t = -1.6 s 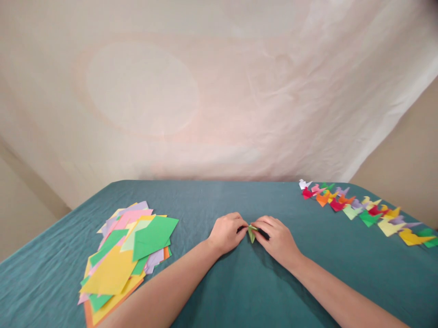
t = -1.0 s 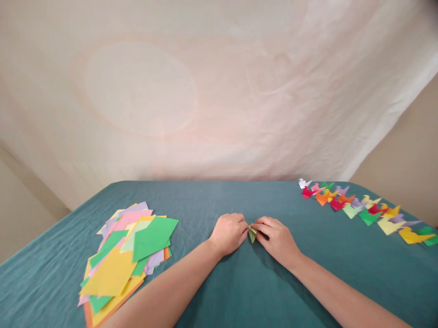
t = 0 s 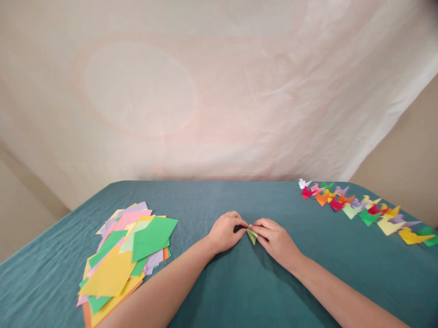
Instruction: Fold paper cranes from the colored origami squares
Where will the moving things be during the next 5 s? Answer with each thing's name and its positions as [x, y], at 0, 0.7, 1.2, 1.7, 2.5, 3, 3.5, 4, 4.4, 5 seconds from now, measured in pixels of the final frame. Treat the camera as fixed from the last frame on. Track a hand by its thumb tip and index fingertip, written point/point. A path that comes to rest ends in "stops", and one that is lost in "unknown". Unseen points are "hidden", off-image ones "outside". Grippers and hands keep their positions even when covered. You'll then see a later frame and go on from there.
light green folded origami paper: [252, 235] [252, 234] [253, 235] [255, 231] [255, 224] [256, 223] [256, 221] [256, 225] [256, 226] [256, 223]
left hand: [245, 230]/[251, 229] [245, 230]/[248, 231] [249, 231]/[247, 233] [248, 229]/[253, 226] [253, 228]/[256, 218] [254, 228]/[258, 216] [253, 228]/[258, 216] [251, 220]/[258, 216] [255, 223]/[258, 216] [259, 229]/[257, 212]
right hand: [256, 233]/[248, 233] [262, 234]/[249, 229] [261, 233]/[248, 229] [261, 225]/[252, 222] [262, 224]/[253, 217] [262, 226]/[252, 216] [261, 227]/[256, 213] [262, 225]/[253, 217] [262, 226]/[253, 217] [265, 223]/[256, 214]

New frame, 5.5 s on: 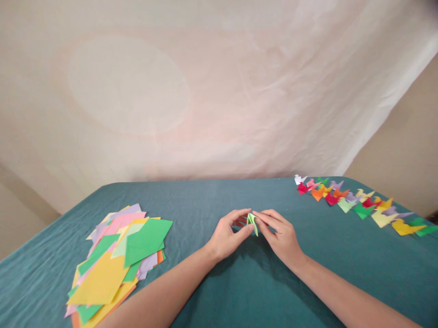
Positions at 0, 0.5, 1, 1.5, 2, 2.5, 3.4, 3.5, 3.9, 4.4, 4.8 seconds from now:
light green folded origami paper: [252, 221] [250, 227] [246, 229] [245, 231] stops
left hand: [254, 228]/[253, 212] [251, 228]/[255, 215] [245, 226]/[250, 219] [241, 227]/[244, 227] [239, 229]/[243, 230] [241, 228]/[239, 230] [236, 227]/[242, 228] stops
right hand: [260, 222]/[251, 213] [256, 225]/[248, 221] [253, 227]/[244, 221] [251, 228]/[242, 225] [250, 230]/[241, 226] [249, 231]/[240, 227] [250, 232]/[238, 228] stops

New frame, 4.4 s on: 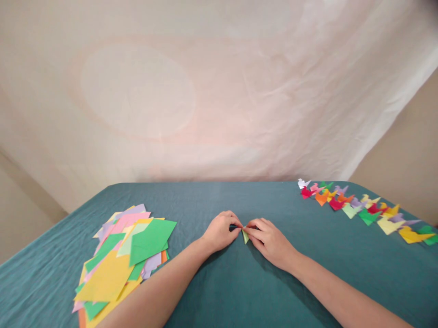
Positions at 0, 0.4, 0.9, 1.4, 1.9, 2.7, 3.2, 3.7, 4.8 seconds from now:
left hand: [239, 229]/[244, 230] [238, 229]/[244, 230] [239, 228]/[243, 229] [240, 228]/[244, 229] [239, 232]/[246, 231] [238, 233]/[247, 231] [238, 234]/[249, 230] [238, 235]/[249, 231] [238, 237]/[250, 233]
right hand: [251, 235]/[240, 231] [251, 235]/[240, 230] [251, 235]/[240, 230] [251, 236]/[241, 232] [252, 237]/[245, 235] [254, 240]/[245, 236] [255, 240]/[243, 235] [256, 240]/[243, 237] [271, 251]/[244, 245]

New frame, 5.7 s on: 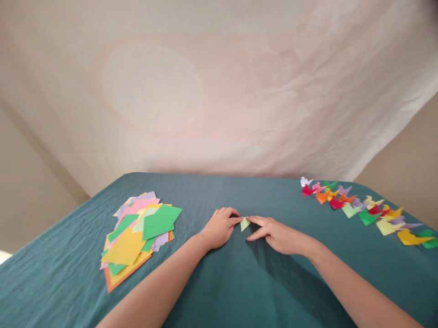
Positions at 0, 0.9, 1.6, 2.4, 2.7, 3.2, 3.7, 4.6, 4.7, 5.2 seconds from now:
left hand: [234, 225]/[246, 221] [234, 226]/[246, 223] [234, 223]/[244, 217] [240, 226]/[245, 221] [241, 227]/[246, 218] [240, 223]/[246, 220] [242, 223]/[242, 229] [244, 228]/[243, 233] [244, 228]/[243, 234] [242, 224]/[241, 230]
right hand: [271, 237]/[247, 239] [256, 230]/[241, 224] [263, 239]/[239, 233] [258, 220]/[248, 220] [253, 218]/[249, 219] [250, 222]/[246, 217] [247, 223]/[249, 229] [250, 221]/[248, 225] [251, 220]/[249, 226] [255, 215]/[252, 224]

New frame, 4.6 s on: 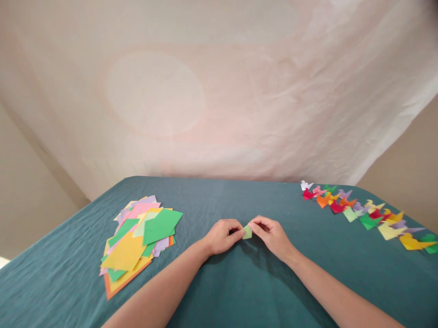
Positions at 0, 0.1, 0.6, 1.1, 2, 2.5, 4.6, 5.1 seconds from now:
light green folded origami paper: [247, 231] [247, 232] [247, 227] [246, 228] [244, 226] [246, 229] [263, 213] [258, 215]
left hand: [245, 232]/[244, 238] [245, 232]/[245, 238] [243, 228]/[243, 234] [243, 227]/[242, 234] [243, 224]/[241, 230] [244, 228]/[241, 235] [266, 211]/[263, 216] [255, 216]/[256, 211]

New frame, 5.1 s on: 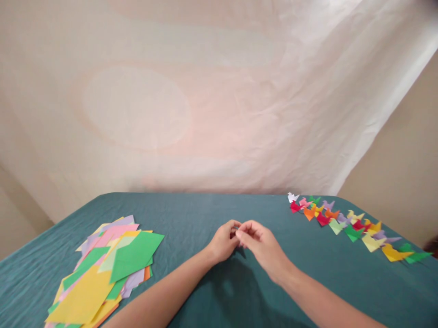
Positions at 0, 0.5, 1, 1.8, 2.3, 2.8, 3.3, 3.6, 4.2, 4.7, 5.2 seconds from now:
light green folded origami paper: [247, 235] [242, 238] [242, 239] [241, 239] [241, 241] [241, 244] [243, 241] [241, 234] stops
left hand: [245, 237]/[246, 230] [240, 234]/[244, 228] [239, 234]/[241, 228] [239, 234]/[240, 232] [241, 236]/[242, 235] [242, 234]/[244, 238] [244, 235]/[247, 235] [240, 232]/[241, 228] [237, 230]/[242, 224] [238, 231]/[241, 224] [241, 235]/[241, 226]
right hand: [236, 234]/[238, 239] [248, 233]/[245, 235] [247, 235]/[244, 236] [246, 236]/[243, 236] [245, 238]/[243, 238] [245, 236]/[244, 238] [247, 234]/[245, 235] [248, 235]/[246, 235] [245, 240]/[244, 233] [243, 243]/[243, 232] [247, 236]/[243, 231]

